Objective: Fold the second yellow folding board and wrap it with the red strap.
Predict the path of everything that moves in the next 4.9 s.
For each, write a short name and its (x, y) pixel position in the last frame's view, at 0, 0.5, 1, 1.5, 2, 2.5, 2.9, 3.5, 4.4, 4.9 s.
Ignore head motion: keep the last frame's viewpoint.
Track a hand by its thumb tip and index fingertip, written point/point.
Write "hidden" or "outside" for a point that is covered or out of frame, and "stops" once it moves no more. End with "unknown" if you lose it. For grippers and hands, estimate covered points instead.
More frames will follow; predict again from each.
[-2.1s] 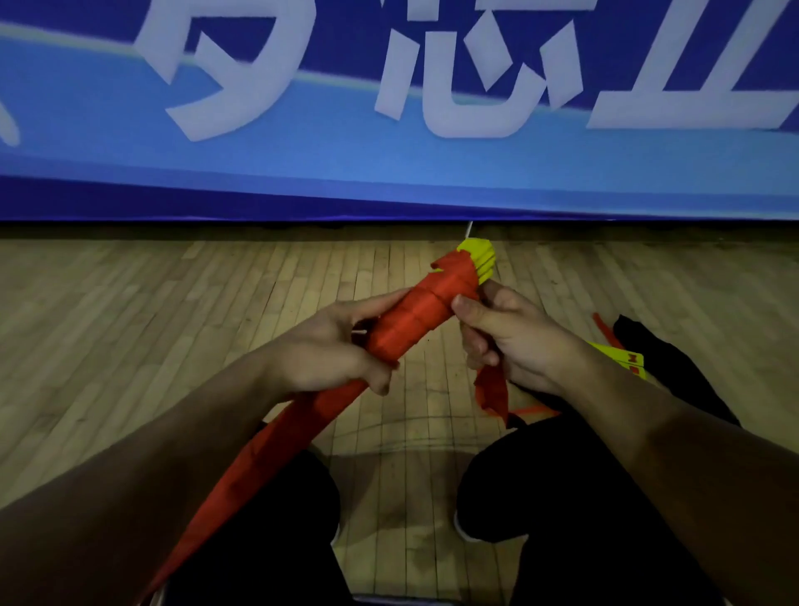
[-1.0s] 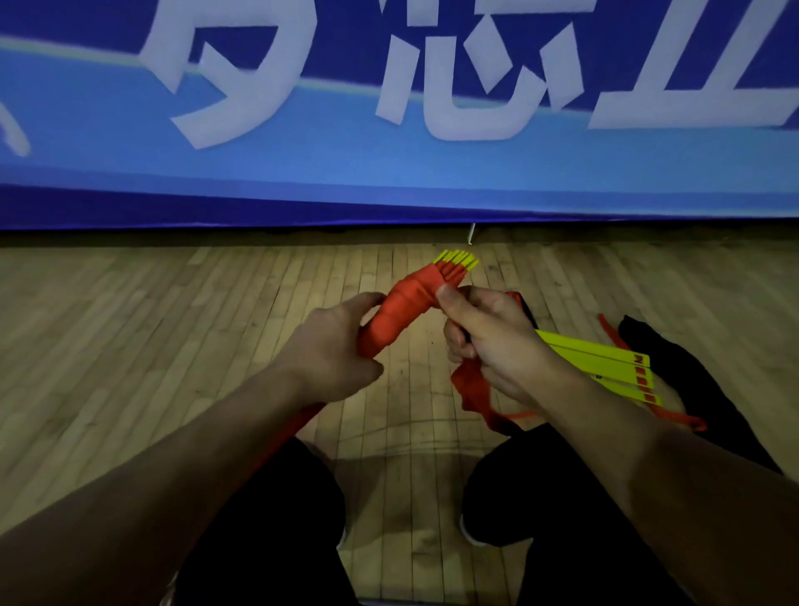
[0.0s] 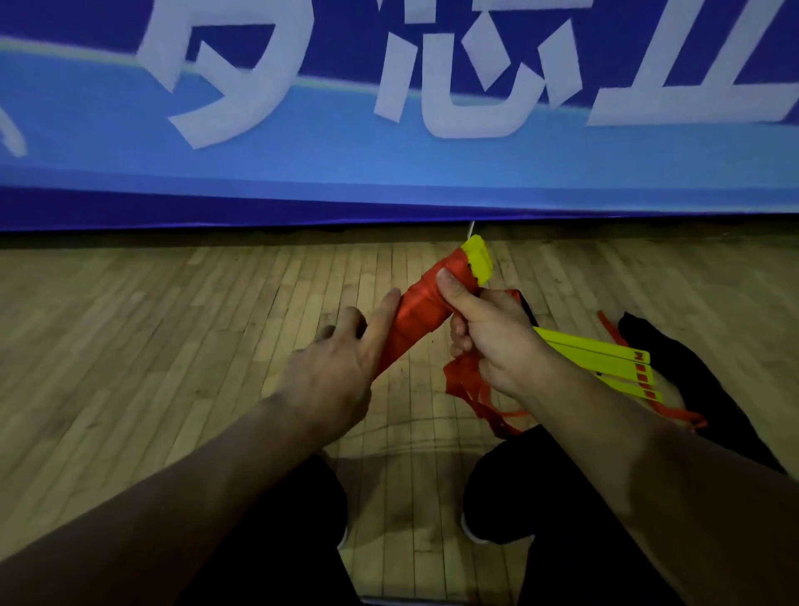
yellow folding board wrapped in red strap: (367, 355) (369, 381) (365, 370) (365, 374) (359, 380) (355, 373) (354, 365) (363, 356) (365, 370) (362, 358)
left hand: (378, 386)/(393, 278) (397, 403)/(395, 293) (402, 390)/(389, 291) (415, 385)/(400, 287) (418, 382)/(405, 303) (393, 378)/(406, 290) (391, 385)/(399, 290) (363, 377)/(376, 282) (397, 394)/(408, 307) (392, 371)/(406, 274)
right hand: (437, 272)/(446, 302) (443, 268)/(452, 304) (435, 281)/(436, 297) (446, 266)/(452, 298) (437, 286)/(447, 314) (438, 286)/(436, 302) (441, 288)/(436, 304) (442, 294)/(441, 312) (444, 291)/(454, 322) (438, 283)/(436, 306)

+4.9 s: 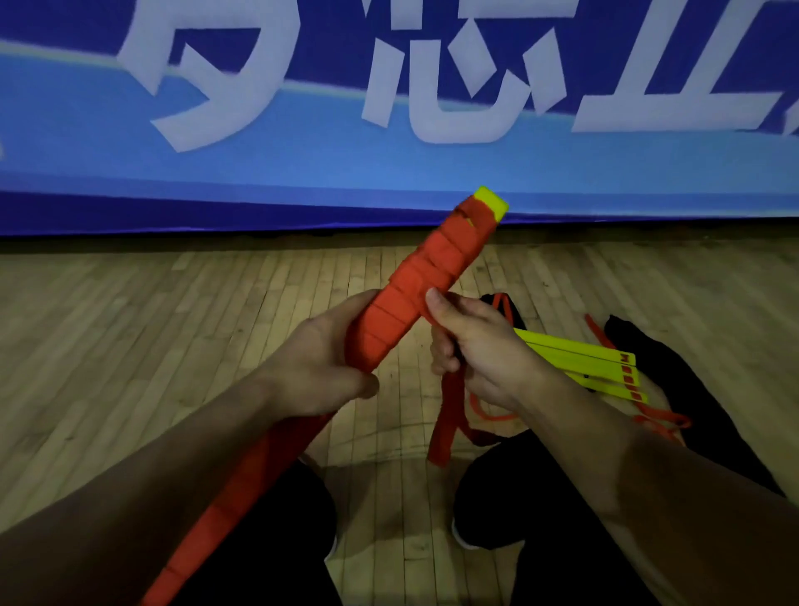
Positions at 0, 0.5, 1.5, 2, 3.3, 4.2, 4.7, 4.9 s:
yellow folding board wrapped in red strap: (347, 367) (343, 380) (361, 376) (358, 387) (354, 383) (377, 381) (388, 371) (383, 372)
left hand: (378, 381)/(391, 281) (369, 389)/(381, 311) (373, 410)/(378, 297) (370, 406)/(375, 322) (392, 419)/(377, 340) (411, 408)/(421, 354) (427, 398)/(428, 351) (409, 409)/(401, 335)
right hand: (424, 290)/(422, 313) (414, 300)/(416, 328) (404, 296)/(410, 334) (403, 298)/(411, 335) (401, 304)/(403, 342) (412, 284)/(418, 327) (416, 295)/(412, 324) (413, 295)/(418, 327)

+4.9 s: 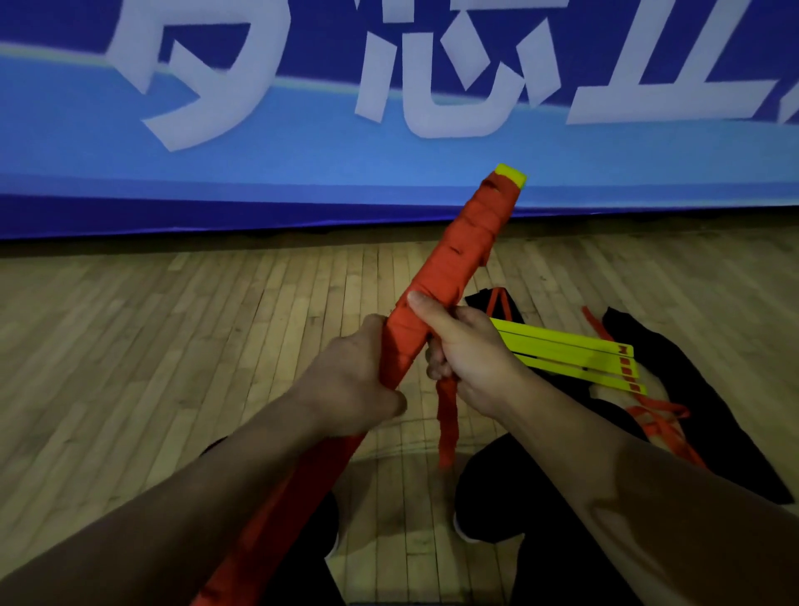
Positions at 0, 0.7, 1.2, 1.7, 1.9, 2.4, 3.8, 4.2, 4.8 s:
yellow folding board wrapped in red strap: (381, 369) (393, 366) (412, 344) (413, 355) (418, 348) (428, 355) (424, 335) (441, 365) (457, 377)
left hand: (408, 405)/(399, 331) (430, 387)/(433, 357) (433, 410)/(451, 374) (462, 365)/(458, 355) (456, 397)/(417, 339) (461, 418)/(432, 325) (460, 360)/(450, 350) (450, 418)/(476, 376) (518, 414)/(499, 401)
right hand: (410, 291)/(415, 322) (438, 271)/(444, 309) (445, 280)/(447, 320) (444, 268)/(465, 319) (418, 280)/(436, 319) (433, 286)/(444, 314) (434, 288)/(448, 339) (482, 294)/(484, 327) (470, 304)/(470, 354)

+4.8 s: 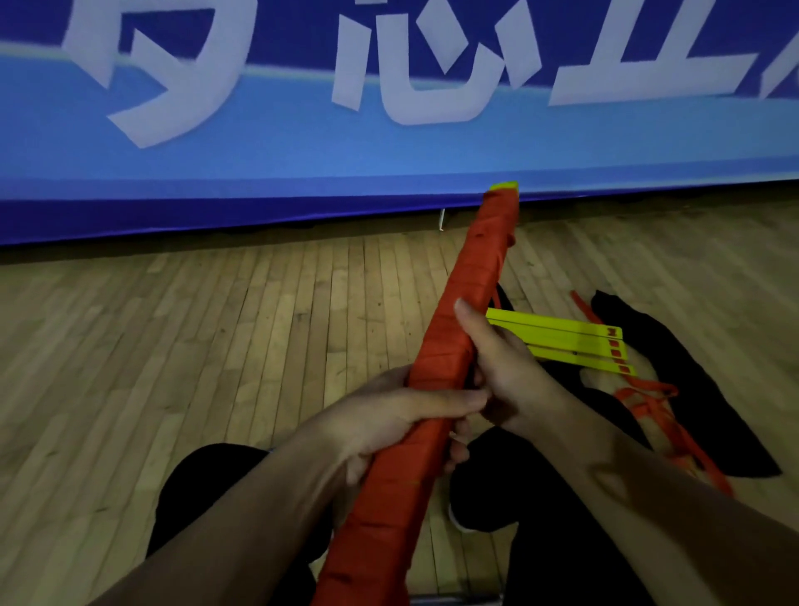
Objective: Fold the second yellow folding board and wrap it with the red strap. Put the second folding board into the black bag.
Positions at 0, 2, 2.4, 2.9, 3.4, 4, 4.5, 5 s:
yellow folding board wrapped in red strap: (437, 375) (605, 377) (563, 338) (469, 294) (422, 286) (419, 296) (446, 300) (472, 277)
black drawstring bag: (549, 366) (518, 348) (531, 323) (446, 284) (397, 325) (393, 329) (399, 325) (396, 344)
left hand: (500, 412)/(481, 398) (572, 394)/(560, 393) (528, 336)/(528, 338) (425, 271)/(440, 277) (370, 293)/(373, 305) (379, 305)/(375, 308) (393, 336)/(388, 294) (383, 354)/(387, 321)
right hand: (449, 297)/(451, 349) (582, 370)/(590, 377) (550, 324)/(552, 332) (452, 281)/(456, 279) (403, 294)/(405, 286) (398, 301)/(402, 298) (441, 271)/(439, 280) (464, 263)/(466, 265)

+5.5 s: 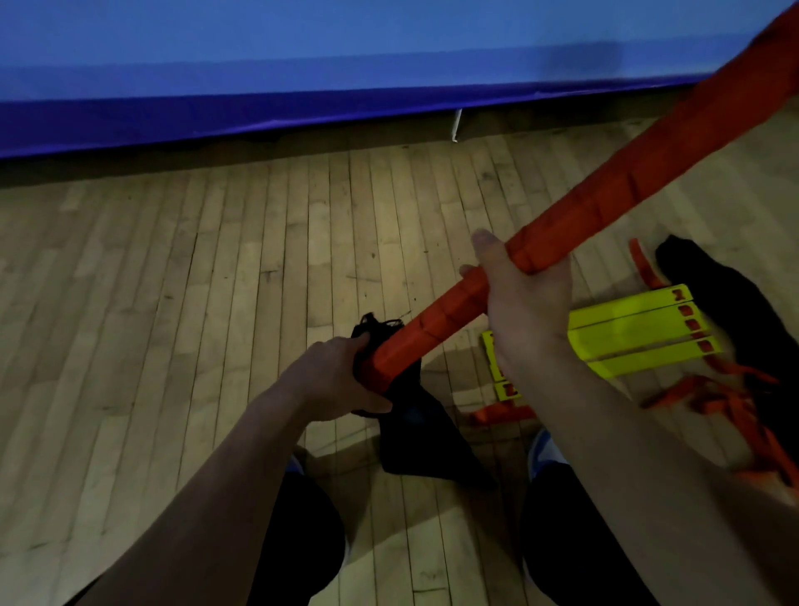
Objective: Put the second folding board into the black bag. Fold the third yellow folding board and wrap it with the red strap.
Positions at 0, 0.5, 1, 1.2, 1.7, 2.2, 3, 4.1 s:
yellow folding board wrapped in red strap: (524, 256) (450, 283) (416, 279) (352, 294) hidden hidden hidden hidden
black drawstring bag: (415, 419) (395, 353) (352, 326) (314, 335) outside outside hidden hidden
yellow folding board with loose red strap: (602, 341) (602, 341) (602, 341) (602, 341) (602, 341) (602, 341) (649, 347) (582, 298)
left hand: (387, 407)/(380, 338) (390, 285)/(403, 238) (349, 252)/(359, 197) (288, 231)/(287, 167) outside outside (544, 367)/(547, 355) (550, 333)/(539, 317)
right hand: (479, 231)/(508, 234) (394, 290)/(400, 295) (364, 311)/(362, 292) (285, 348)/(299, 302) outside outside (566, 363)/(562, 368) (569, 306)/(538, 327)

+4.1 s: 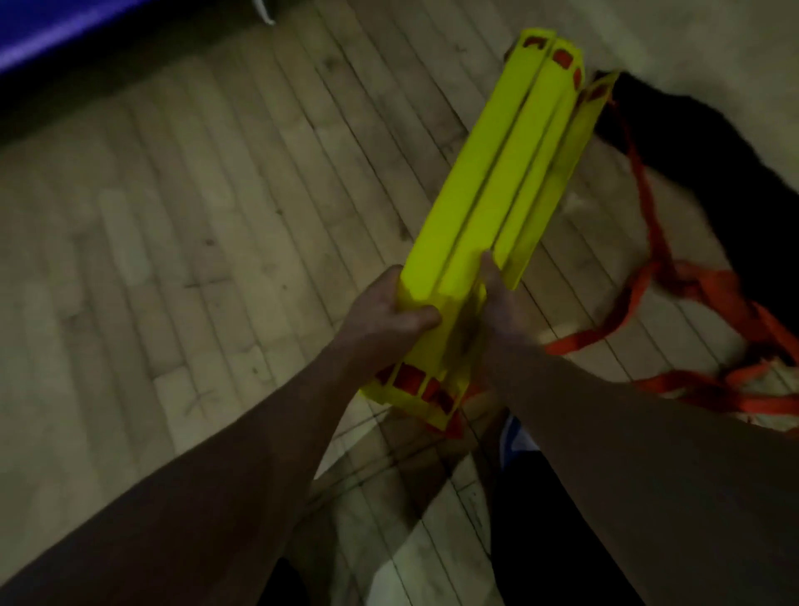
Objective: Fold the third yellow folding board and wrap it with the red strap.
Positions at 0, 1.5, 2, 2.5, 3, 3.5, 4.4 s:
yellow folding board with loose red strap: (489, 225) (62, 569) outside outside hidden hidden hidden
left hand: (446, 313)/(429, 283) (58, 582)/(184, 508) (20, 595)/(69, 539) outside unknown
right hand: (471, 249)/(445, 282) (146, 436)/(183, 424) (108, 428)/(97, 493) unknown

